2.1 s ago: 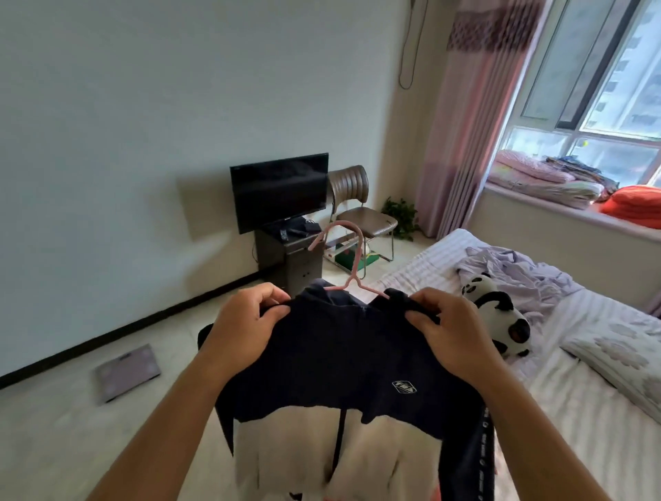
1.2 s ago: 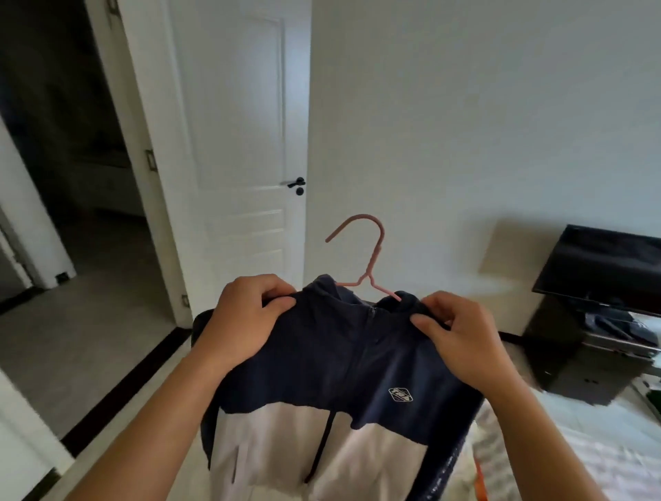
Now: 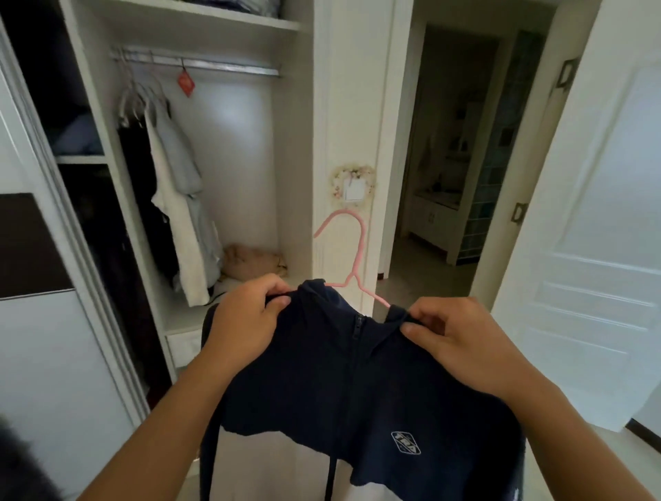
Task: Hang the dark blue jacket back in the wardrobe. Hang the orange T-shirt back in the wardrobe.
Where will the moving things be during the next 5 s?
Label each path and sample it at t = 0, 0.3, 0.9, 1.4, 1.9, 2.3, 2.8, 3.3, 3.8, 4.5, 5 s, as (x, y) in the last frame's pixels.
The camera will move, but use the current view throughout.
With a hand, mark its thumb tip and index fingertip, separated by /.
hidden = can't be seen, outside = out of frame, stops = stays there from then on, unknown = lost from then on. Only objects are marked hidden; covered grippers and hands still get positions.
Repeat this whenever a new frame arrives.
dark blue and beige jacket on pink hanger: (346, 424) (278, 362) (253, 263) (223, 205) (209, 176) (206, 158) (201, 157) (192, 161) (191, 170) (181, 163) (181, 163)
left hand: (285, 295)/(294, 294) (232, 267)/(238, 266) (217, 217)/(218, 211) (187, 168)/(189, 167) (181, 138)/(179, 138) (176, 110)/(173, 110) (168, 106)/(166, 105) (165, 101)/(168, 103) (186, 117)/(183, 108) (235, 192)/(240, 184) (272, 232)/(284, 220)
right hand: (401, 324)/(404, 336) (312, 290)/(320, 299) (260, 209)/(264, 214) (229, 146)/(238, 153) (199, 108)/(206, 107) (180, 78)/(190, 80) (172, 81)/(175, 80) (167, 91)/(173, 93) (200, 134)/(207, 140) (237, 192)/(244, 188) (282, 239)/(294, 235)

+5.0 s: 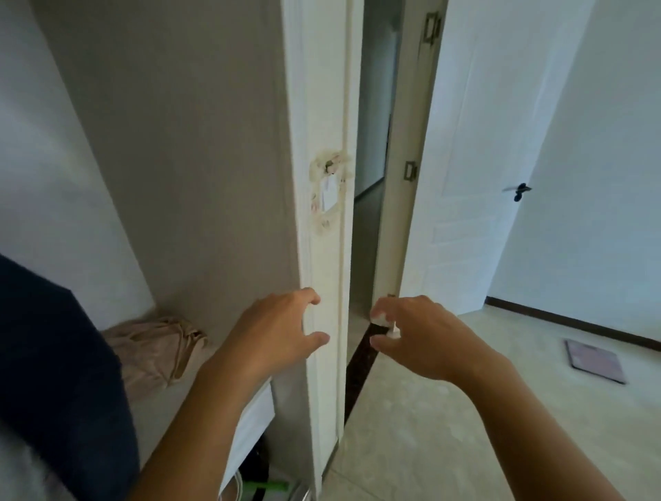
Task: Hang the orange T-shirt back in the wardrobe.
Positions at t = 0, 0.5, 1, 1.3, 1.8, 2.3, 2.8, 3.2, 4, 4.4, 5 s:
left hand: (333, 329)/(324, 291) (615, 438)/(585, 382) outside outside outside outside unknown
right hand: (365, 334)/(366, 313) outside outside outside outside unknown

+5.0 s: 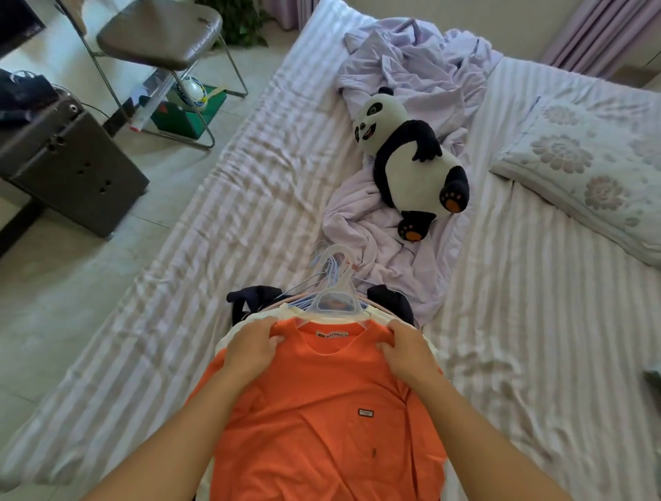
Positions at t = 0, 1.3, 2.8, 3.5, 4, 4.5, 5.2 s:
orange T-shirt on clear hanger: (328, 429) outside hidden hidden hidden hidden hidden

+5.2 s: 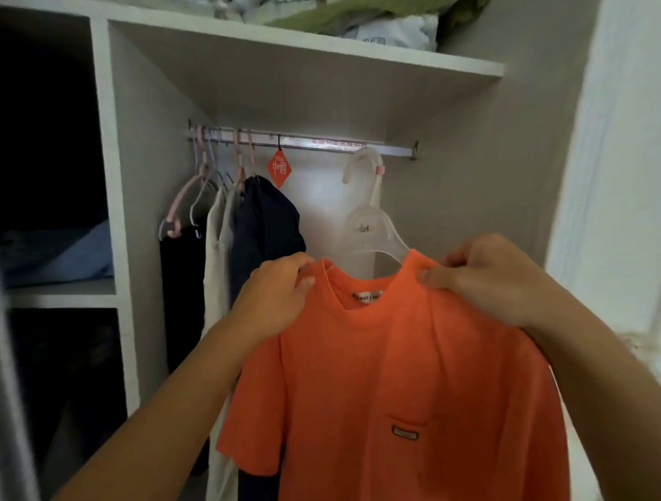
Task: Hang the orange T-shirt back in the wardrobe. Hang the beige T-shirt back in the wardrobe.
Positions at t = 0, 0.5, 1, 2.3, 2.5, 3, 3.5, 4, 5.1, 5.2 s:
orange T-shirt on clear hanger: (387, 413) (314, 296) (268, 260) (269, 316) (269, 316) (269, 316) hidden hidden hidden hidden
left hand: (313, 276)/(319, 262) (284, 228)/(283, 228) (261, 211)/(262, 219) (321, 271)/(315, 262) (365, 316)/(354, 298) outside/(469, 458) unknown
right hand: (420, 274)/(438, 296) (329, 178)/(354, 192) (275, 158)/(282, 158) (322, 279)/(342, 289) (366, 330)/(379, 322) outside unknown

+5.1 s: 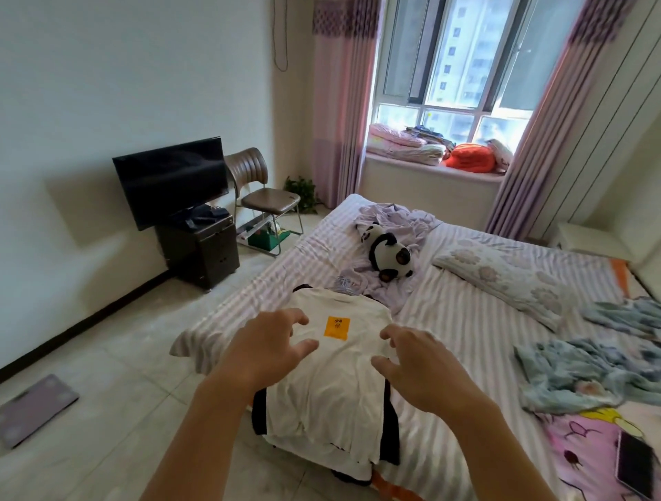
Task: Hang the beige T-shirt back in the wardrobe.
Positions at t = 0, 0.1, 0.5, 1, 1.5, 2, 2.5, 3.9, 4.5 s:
beige T-shirt with yellow patch on wire hanger: (330, 372) (330, 372) (330, 372) (330, 372) (330, 372) (334, 361) (334, 357) (334, 290) (275, 297)
left hand: (322, 341)/(309, 318) (322, 323)/(313, 305) (330, 268)/(326, 261) (330, 241)/(328, 237) (323, 257)/(324, 254) (318, 286)/(320, 281) (319, 282)/(317, 282) (304, 212)/(308, 211) (205, 212)/(212, 209)
right hand: (369, 351)/(377, 327) (367, 328)/(375, 308) (367, 267)/(375, 265) (359, 240)/(362, 240) (357, 257)/(358, 256) (361, 292)/(362, 291) (363, 287)/(362, 287) (369, 219)/(368, 221) (307, 196)/(302, 199)

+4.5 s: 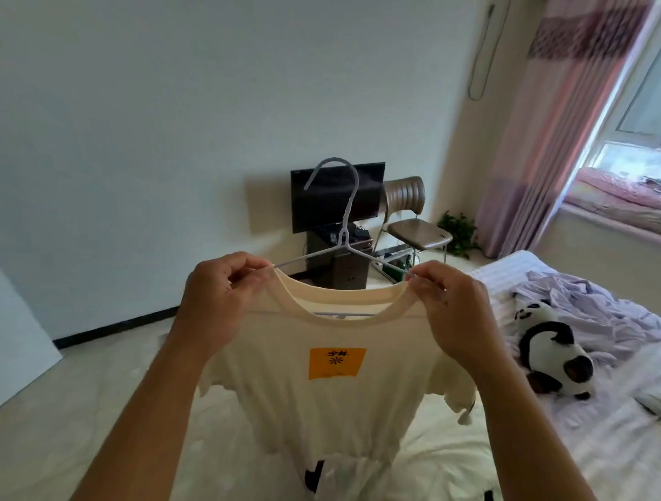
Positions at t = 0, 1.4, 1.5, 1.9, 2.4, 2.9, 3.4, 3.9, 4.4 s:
beige T-shirt with yellow patch on wire hanger: (333, 387) outside outside hidden hidden hidden hidden hidden hidden

